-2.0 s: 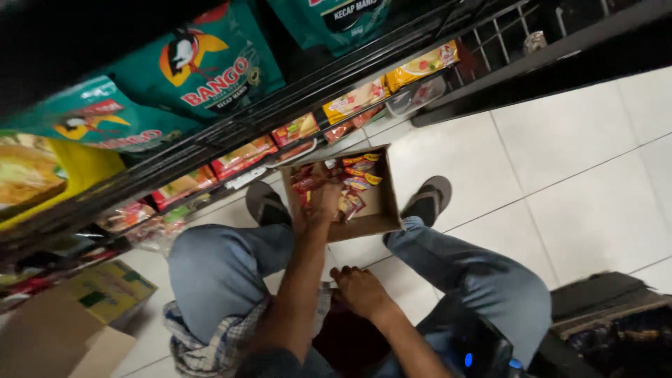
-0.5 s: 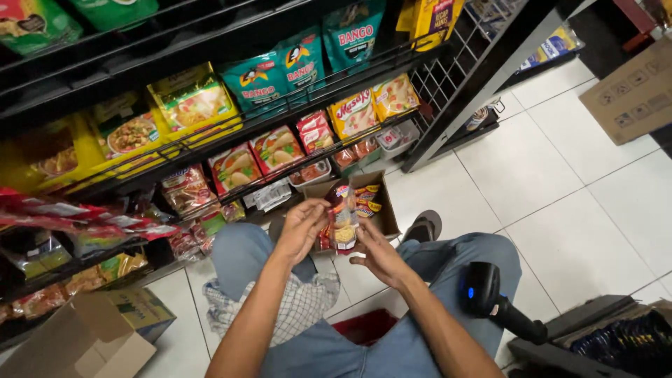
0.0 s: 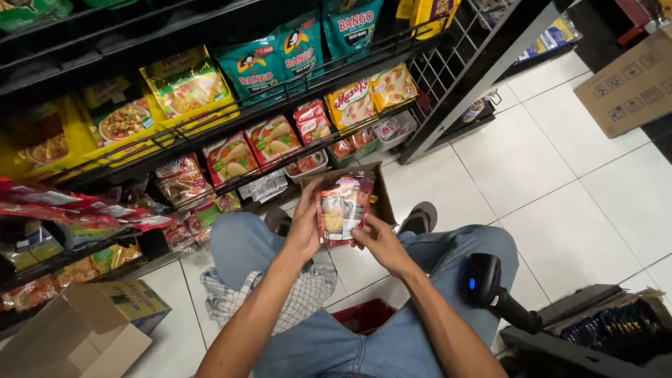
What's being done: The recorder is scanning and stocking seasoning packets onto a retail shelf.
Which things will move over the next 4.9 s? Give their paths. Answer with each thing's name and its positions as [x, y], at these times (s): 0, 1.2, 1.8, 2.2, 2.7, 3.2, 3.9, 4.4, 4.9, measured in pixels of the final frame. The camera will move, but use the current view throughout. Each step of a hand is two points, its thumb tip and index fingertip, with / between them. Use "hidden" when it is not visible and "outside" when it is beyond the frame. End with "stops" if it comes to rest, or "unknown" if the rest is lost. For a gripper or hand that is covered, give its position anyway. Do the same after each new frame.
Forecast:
dark red Sedaap pouch: [343, 209] [347, 203] [353, 204] [350, 207] [345, 203] [354, 213] [357, 217] [356, 218] [354, 212]
black handheld barcode scanner: [491, 289] [491, 289] [491, 289] [491, 289] [492, 291] [426, 287] [414, 285] [412, 286] [495, 279]
left hand: [318, 197]/[320, 184] [354, 220]/[352, 201] [355, 224]/[361, 209] [352, 223]/[357, 207] [347, 220]/[353, 204] [355, 233]/[361, 216] [356, 238]/[363, 223] [356, 239]/[363, 219] [357, 231]/[361, 212]
right hand: [354, 230]/[349, 224] [366, 224]/[366, 211] [366, 223]/[363, 215] [380, 213]/[371, 218] [478, 317]/[519, 277] [442, 313]/[440, 270] [430, 310]/[422, 269] [426, 310]/[423, 272] [488, 303]/[506, 277]

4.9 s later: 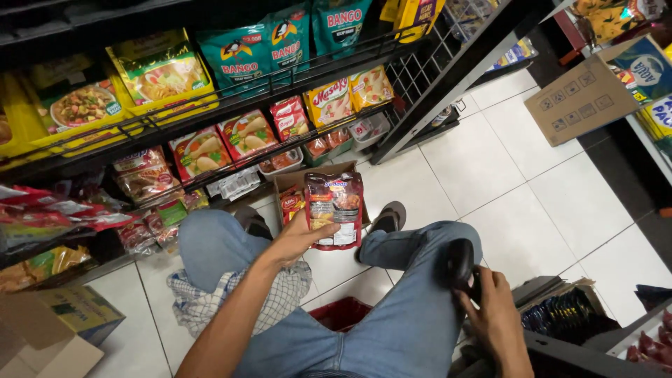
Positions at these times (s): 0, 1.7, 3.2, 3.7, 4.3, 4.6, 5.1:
dark red Sedaap pouch: [334, 210] outside outside outside outside hidden hidden
black handheld barcode scanner: [463, 271] hidden hidden hidden hidden [459, 287] [459, 287]
right hand: [460, 294]/[475, 269] outside outside outside outside [339, 240]/[340, 240] [325, 298]/[330, 288]

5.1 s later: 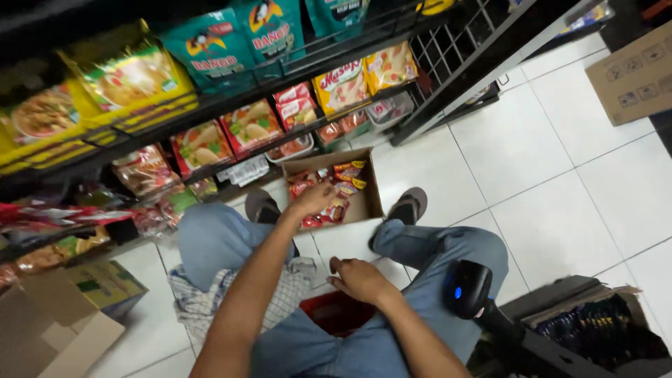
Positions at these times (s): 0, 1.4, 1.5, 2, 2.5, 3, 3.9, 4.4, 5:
dark red Sedaap pouch: hidden [358, 195] [360, 191] [347, 196] [348, 208] [344, 202] [349, 200] [342, 195] [349, 209]
black handheld barcode scanner: [474, 297] [474, 297] [474, 297] [474, 297] [474, 297] [474, 297] [474, 297] [478, 289] [409, 293]
left hand: [338, 192]/[331, 195] [353, 188]/[352, 180] [351, 185]/[349, 179] [328, 179]/[328, 176] [334, 199]/[342, 198] [349, 211]/[343, 188] [353, 225]/[348, 191] [345, 225]/[339, 184] [348, 237]/[344, 192]
right hand: [332, 283]/[338, 273] [329, 284]/[334, 274] [330, 281]/[335, 267] [362, 214]/[380, 190] [366, 217]/[361, 203] [357, 229]/[355, 206] [381, 220]/[380, 230] [463, 314]/[504, 284] [423, 326]/[424, 282]

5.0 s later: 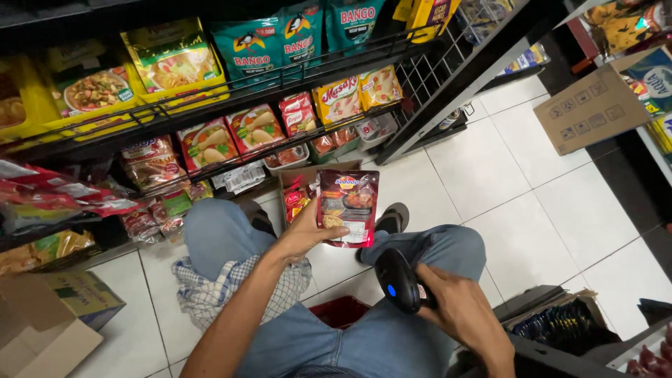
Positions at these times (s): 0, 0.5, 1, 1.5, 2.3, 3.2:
black handheld barcode scanner: [403, 283] [397, 283] [396, 286] [397, 285] [397, 286] [454, 269]
left hand: [348, 232]/[342, 194] [347, 232]/[342, 197] [345, 233]/[341, 197] [346, 233]/[341, 198] [347, 236]/[343, 200] [334, 210]/[337, 193]
right hand: [418, 310]/[417, 268] [411, 309]/[412, 271] [413, 311]/[409, 271] [411, 309]/[408, 266] [412, 308]/[410, 270] [447, 290]/[472, 255]

